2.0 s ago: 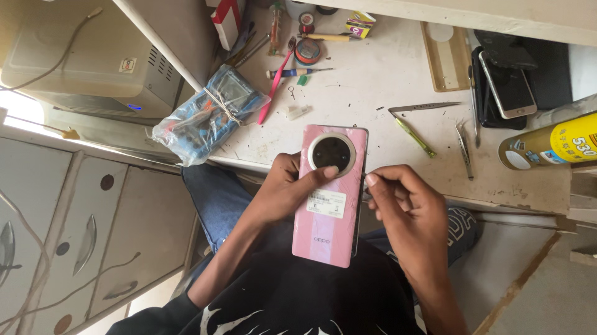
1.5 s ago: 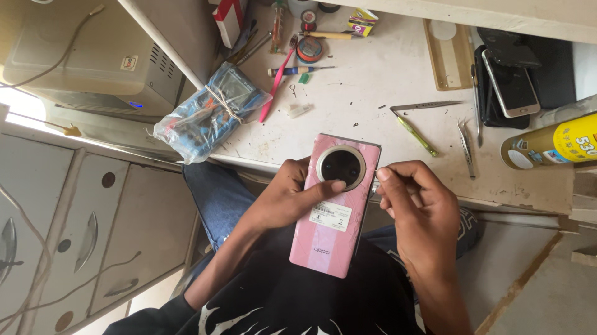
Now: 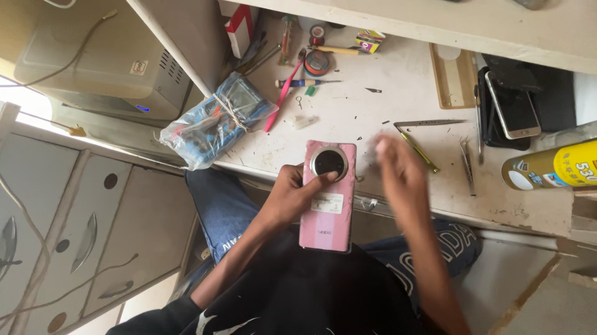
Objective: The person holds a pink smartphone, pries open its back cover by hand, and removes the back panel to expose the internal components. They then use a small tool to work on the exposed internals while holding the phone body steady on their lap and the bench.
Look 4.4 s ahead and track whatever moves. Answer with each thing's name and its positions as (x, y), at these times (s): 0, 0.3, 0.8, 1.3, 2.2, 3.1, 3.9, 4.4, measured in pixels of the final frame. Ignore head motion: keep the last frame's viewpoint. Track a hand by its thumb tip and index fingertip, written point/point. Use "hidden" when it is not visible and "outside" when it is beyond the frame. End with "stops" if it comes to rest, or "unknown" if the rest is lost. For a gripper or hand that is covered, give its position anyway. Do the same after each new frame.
pink phone back cover: (328, 195) (336, 198) (337, 194) (335, 202) (338, 202) (333, 201) (348, 170) (346, 163)
smartphone body: (330, 197) (338, 199) (340, 195) (339, 202) (340, 202) (339, 202) (352, 171) (350, 163)
left hand: (331, 176)/(331, 190) (340, 174)/(341, 190) (337, 164)/(347, 189) (332, 159)/(348, 182) (331, 157)/(353, 173) (326, 155)/(339, 168) (350, 123)/(357, 130) (350, 121)/(355, 123)
right hand: (383, 152)/(377, 145) (358, 204)/(349, 184) (366, 201)/(356, 184) (358, 209)/(363, 183) (362, 205)/(356, 186) (362, 206)/(364, 185) (376, 170)/(378, 153) (372, 164)/(373, 147)

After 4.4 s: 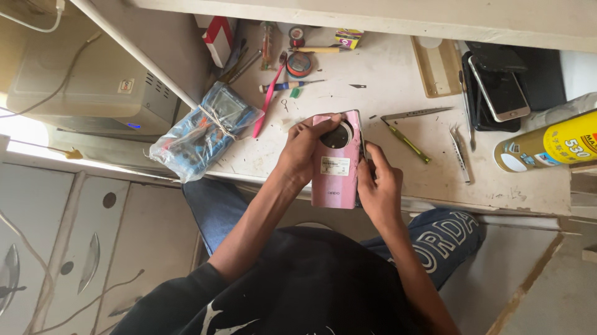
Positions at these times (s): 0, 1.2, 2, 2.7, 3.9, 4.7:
pink phone back cover: (336, 161) (336, 162) (337, 154) (332, 146) (334, 155) (313, 177)
smartphone body: (340, 161) (342, 163) (346, 157) (351, 153) (347, 161) (348, 164)
left hand: (336, 119)/(341, 120) (338, 118)/(342, 123) (338, 114)/(340, 113) (331, 95)/(326, 100) (354, 134)/(336, 124) (349, 125)/(350, 112)
right hand: (362, 159)/(361, 143) (363, 162)/(361, 146) (363, 157)/(359, 154) (354, 144)/(352, 133) (353, 150)/(355, 132) (354, 150)/(357, 135)

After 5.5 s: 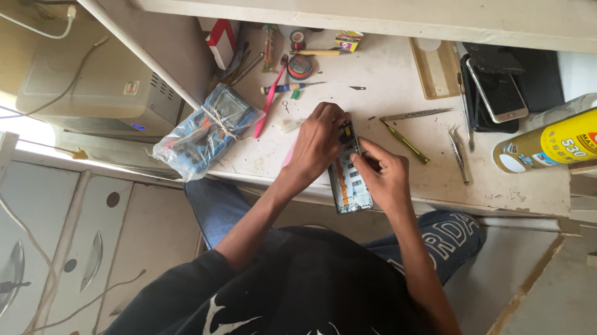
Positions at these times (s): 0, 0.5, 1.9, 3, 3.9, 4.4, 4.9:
pink phone back cover: (290, 156) hidden (314, 186) (315, 181) (298, 150) (300, 146) (314, 177)

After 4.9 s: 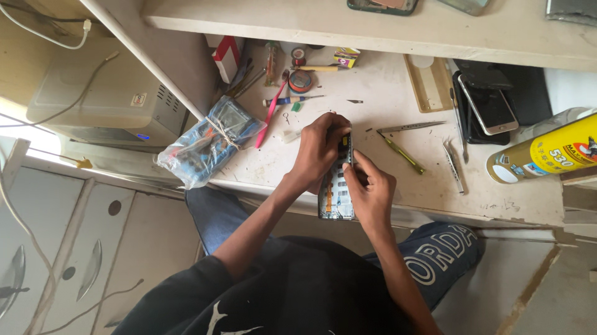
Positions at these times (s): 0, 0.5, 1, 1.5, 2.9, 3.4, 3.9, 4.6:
pink phone back cover: (313, 186) (297, 156) (315, 159) (299, 151) (316, 166) (319, 168) (327, 175) (330, 175)
smartphone body: (338, 174) (334, 175) (342, 170) (349, 166) (351, 164) (348, 168) (351, 174) (352, 173)
left hand: (344, 130)/(344, 125) (336, 125)/(335, 121) (327, 88)/(327, 94) (302, 91)/(314, 97) (348, 124)/(340, 126) (349, 127)/(343, 136) (347, 134)/(346, 141) (350, 135)/(350, 138)
right hand: (346, 166)/(351, 149) (341, 168)/(347, 151) (353, 164)/(360, 147) (362, 162)/(368, 145) (360, 161)/(364, 152) (355, 165)/(361, 155) (350, 164)/(352, 153) (354, 163)/(351, 153)

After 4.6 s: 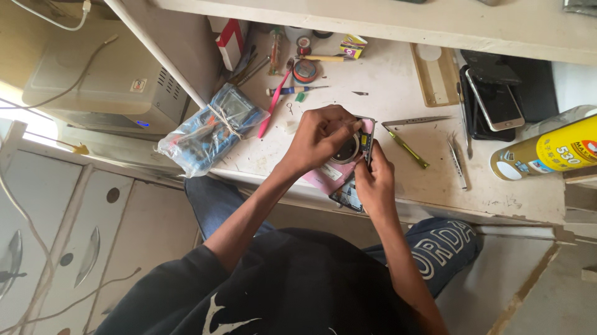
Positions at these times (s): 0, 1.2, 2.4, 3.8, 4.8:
pink phone back cover: (333, 167) (333, 168) (317, 119) (316, 112) (316, 112)
smartphone body: (355, 166) (350, 164) (370, 158) (367, 176) (353, 167)
left hand: (355, 127)/(355, 130) (358, 118)/(353, 120) (343, 52)/(331, 59) (356, 172)/(355, 145) (352, 161)/(357, 155)
right hand: (357, 156)/(355, 146) (356, 152)/(360, 149) (379, 149)/(381, 134) (383, 170)/(381, 151) (381, 147)/(387, 136)

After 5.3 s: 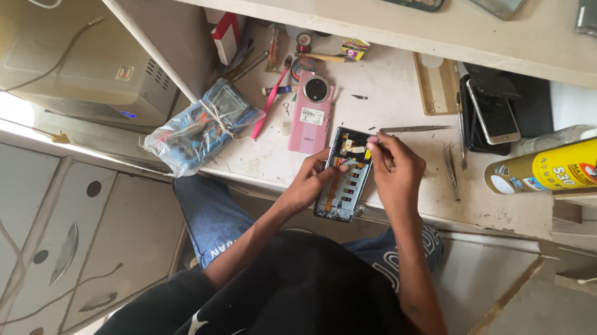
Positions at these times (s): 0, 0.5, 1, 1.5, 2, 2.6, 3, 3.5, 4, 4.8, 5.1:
curved metal tweezers: (451, 171) (451, 171) (451, 171) (445, 166) (379, 182) (369, 168) (364, 167) (362, 164) (357, 158) hidden hidden
left hand: (345, 168)/(350, 160) (347, 170)/(350, 167) (344, 166)/(348, 159) (343, 164)/(347, 158) (344, 166)/(343, 150) (344, 162)/(341, 149) stops
right hand: (369, 145)/(376, 135) (371, 149)/(376, 144) (412, 149)/(412, 145) (443, 169)/(449, 164) (374, 181)/(377, 167) (368, 170)/(370, 161) (362, 171)/(366, 162) (361, 166)/(363, 159) (355, 164)/(357, 161) (358, 159)/(358, 156) (362, 155)/(361, 154)

